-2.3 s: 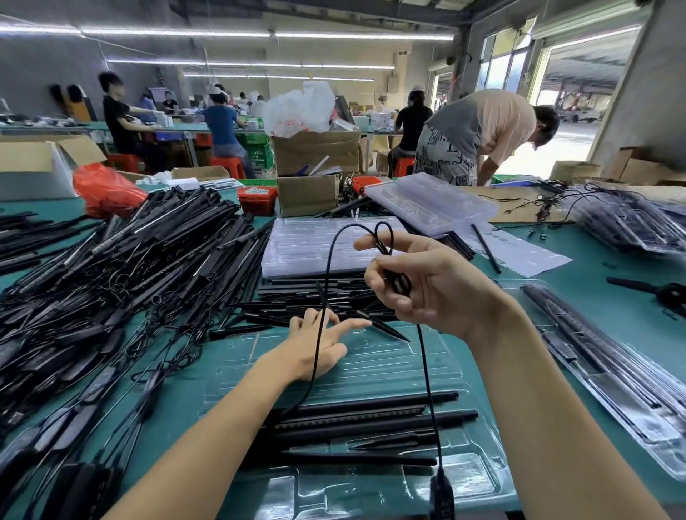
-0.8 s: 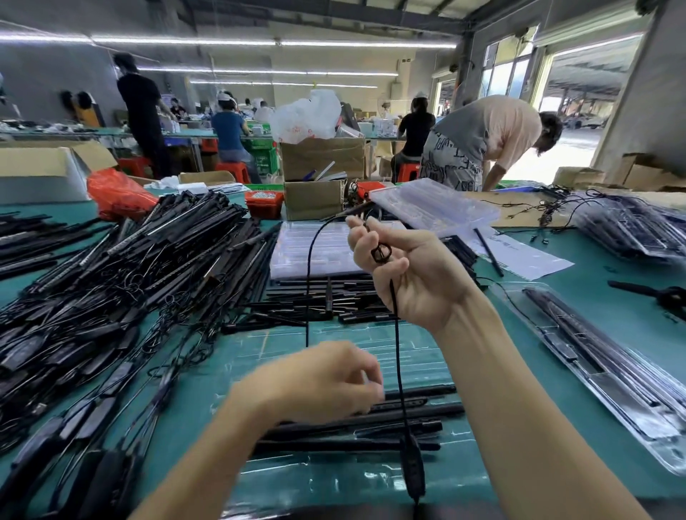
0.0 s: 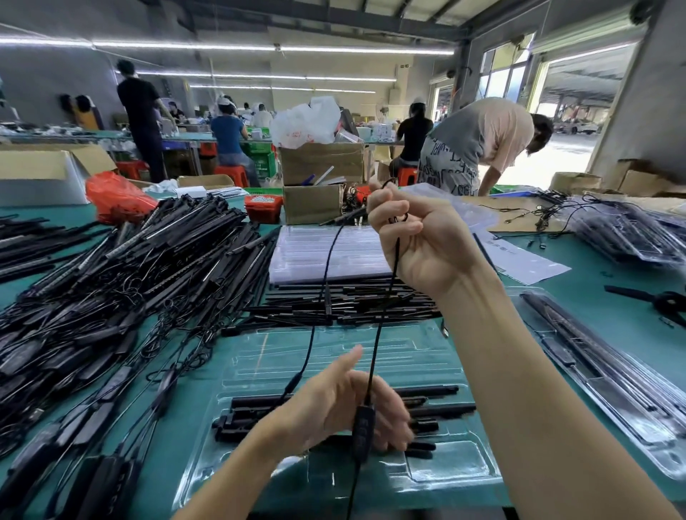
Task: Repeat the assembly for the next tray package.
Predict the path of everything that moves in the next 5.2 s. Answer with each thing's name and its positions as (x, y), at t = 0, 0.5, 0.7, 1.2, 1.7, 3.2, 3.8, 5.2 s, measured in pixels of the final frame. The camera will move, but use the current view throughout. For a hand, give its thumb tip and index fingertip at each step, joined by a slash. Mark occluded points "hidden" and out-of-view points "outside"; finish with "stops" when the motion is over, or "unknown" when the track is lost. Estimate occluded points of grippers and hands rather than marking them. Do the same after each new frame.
black cable with inline controller: (363, 431) (323, 343) (332, 358) (356, 446) (360, 473) (358, 465) (353, 466) (360, 465)
left hand: (372, 353)/(407, 422) (333, 365)/(339, 336) (331, 373)/(363, 355) (367, 464)/(376, 433) (368, 478)/(385, 465) (346, 463)/(377, 458) (350, 477)/(368, 474) (369, 344)/(367, 340)
right hand: (380, 189)/(376, 188) (415, 267)/(408, 260) (419, 319)/(420, 307) (434, 335)/(431, 338) (437, 331)/(442, 346) (427, 336)/(417, 339) (424, 335)/(415, 339) (383, 355)/(386, 347)

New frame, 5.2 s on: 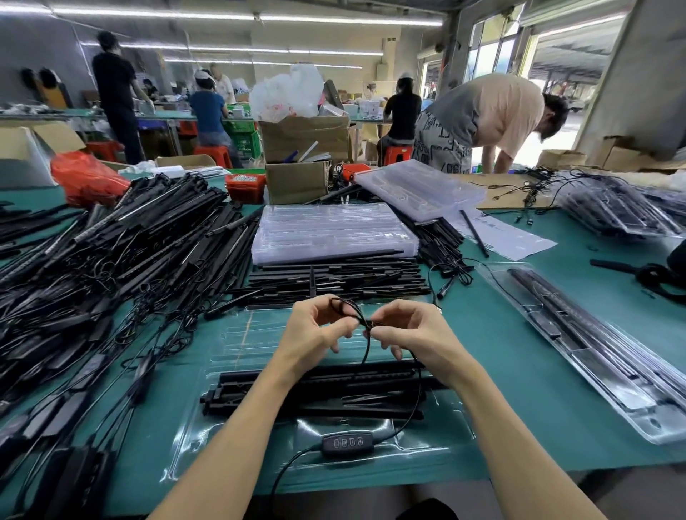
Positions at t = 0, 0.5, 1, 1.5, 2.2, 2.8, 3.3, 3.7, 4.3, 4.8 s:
left hand: (356, 323)/(354, 319) (353, 324)/(347, 318) (348, 316)/(347, 313) (342, 309)/(346, 307) (325, 296)/(327, 298) (335, 305)/(333, 302) (324, 300)/(327, 300) (336, 302)/(341, 319) (327, 301)/(327, 302) (346, 303)/(336, 306)
right hand: (370, 333)/(373, 325) (372, 331)/(376, 325) (358, 326)/(367, 325) (356, 316)/(360, 326) (349, 332)/(360, 335) (353, 316)/(356, 326) (340, 314)/(339, 330) (347, 310)/(349, 336) (351, 318)/(354, 327) (343, 321)/(354, 310)

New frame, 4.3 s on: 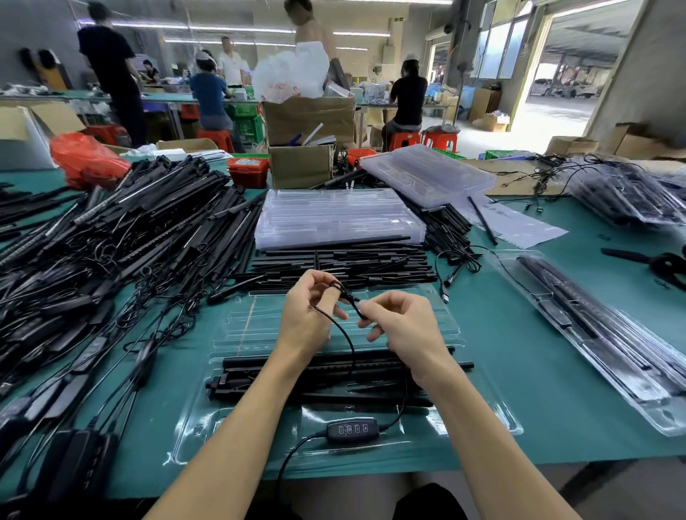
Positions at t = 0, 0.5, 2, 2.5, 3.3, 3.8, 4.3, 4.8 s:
left hand: (334, 286)/(335, 287) (355, 287)/(344, 290) (359, 312)/(359, 323) (356, 315)/(342, 317) (329, 328)/(306, 305) stops
right hand: (359, 303)/(363, 313) (352, 306)/(363, 295) (416, 369)/(412, 380) (418, 363)/(417, 370) (399, 389)/(437, 391) (434, 434)/(437, 400) (415, 410)/(447, 396) (403, 415)/(439, 390)

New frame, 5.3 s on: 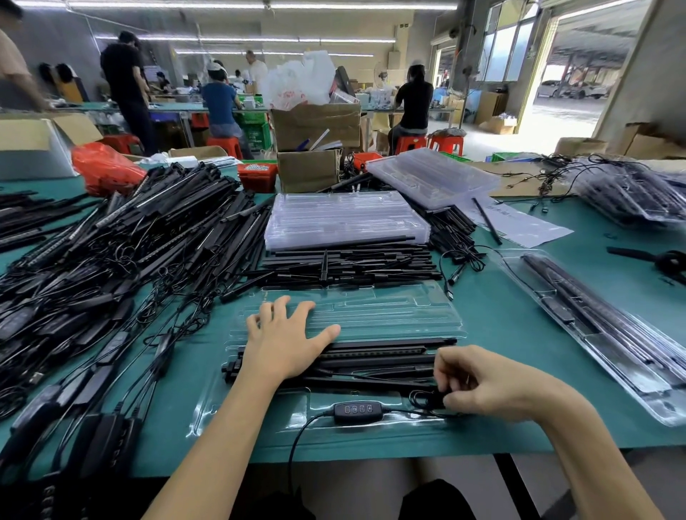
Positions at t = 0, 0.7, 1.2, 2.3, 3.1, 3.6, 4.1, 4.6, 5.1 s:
clear plastic clamshell tray: (345, 360) (345, 360) (345, 360) (345, 366) (347, 338) (348, 361) (368, 369) (354, 354) (344, 354)
black cable with inline controller: (357, 412) (358, 412) (358, 412) (360, 421) (359, 402) (359, 401) (374, 401) (357, 382) (354, 377)
bundle of black LED lamp rods: (343, 366) (343, 366) (343, 366) (343, 366) (343, 366) (343, 366) (362, 357) (349, 342) (343, 337)
left hand: (336, 324)/(313, 304) (336, 324)/(312, 303) (338, 329)/(318, 304) (254, 273)/(241, 285) (222, 255)/(227, 272) (270, 280)/(272, 329) (328, 353)/(316, 318) (338, 325)/(304, 296) (337, 329)/(301, 294)
right hand: (442, 402)/(445, 390) (424, 413)/(443, 388) (412, 400)/(432, 381) (418, 408)/(436, 386) (413, 394)/(433, 373) (414, 391)/(433, 372) (429, 393)/(460, 386) (411, 366)/(444, 377) (500, 315)/(496, 347)

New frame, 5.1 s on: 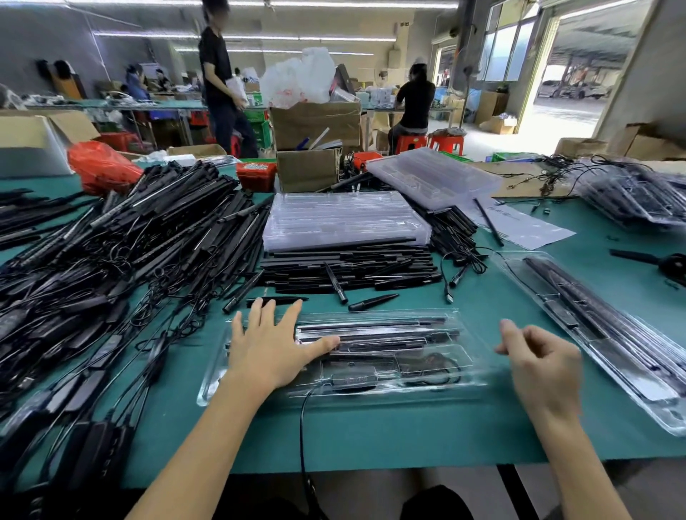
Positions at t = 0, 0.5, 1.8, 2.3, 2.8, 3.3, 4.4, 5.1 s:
left hand: (337, 334)/(300, 296) (357, 375)/(358, 319) (367, 365)/(351, 295) (365, 361)/(346, 290) (364, 360)/(348, 293) (362, 358)/(345, 299) (363, 360)/(343, 303) (350, 354)/(338, 309)
right hand: (504, 319)/(500, 353) (433, 347)/(454, 331) (470, 356)/(471, 363) (466, 363)/(469, 371) (466, 365)/(472, 367) (466, 360)/(474, 366) (469, 363)/(479, 357) (387, 343)/(403, 348)

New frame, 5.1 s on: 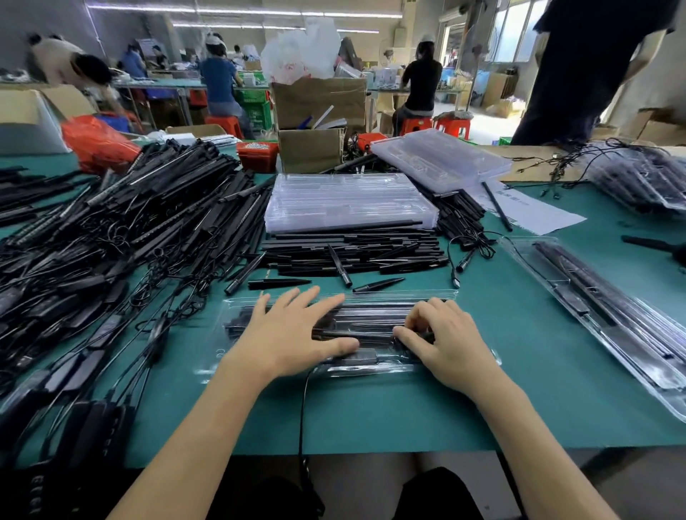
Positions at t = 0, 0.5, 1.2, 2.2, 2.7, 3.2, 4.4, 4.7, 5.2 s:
clear plastic clamshell tray: (345, 338) (351, 336) (377, 333) (382, 335) (378, 336) (382, 335) (384, 331) (384, 328) (384, 317)
black cable with inline controller: (356, 358) (354, 360) (378, 358) (384, 359) (384, 359) (385, 357) (386, 356) (388, 350) (383, 340)
bundle of black LED lamp rods: (345, 322) (345, 320) (368, 319) (372, 320) (369, 320) (372, 319) (372, 318) (375, 313) (378, 303)
left hand: (356, 337)/(343, 292) (340, 327)/(342, 291) (382, 337)/(367, 293) (368, 332)/(316, 345) (354, 421)/(332, 418) (276, 349)/(286, 368) (223, 289)/(238, 295) (289, 382)/(268, 353) (262, 342)/(246, 330)
right hand: (393, 327)/(409, 332) (346, 334)/(364, 301) (369, 341)/(393, 282) (370, 343)/(381, 284) (373, 342)/(382, 284) (375, 339)/(382, 283) (376, 336)/(381, 288) (378, 326)/(385, 278) (376, 316)/(392, 274)

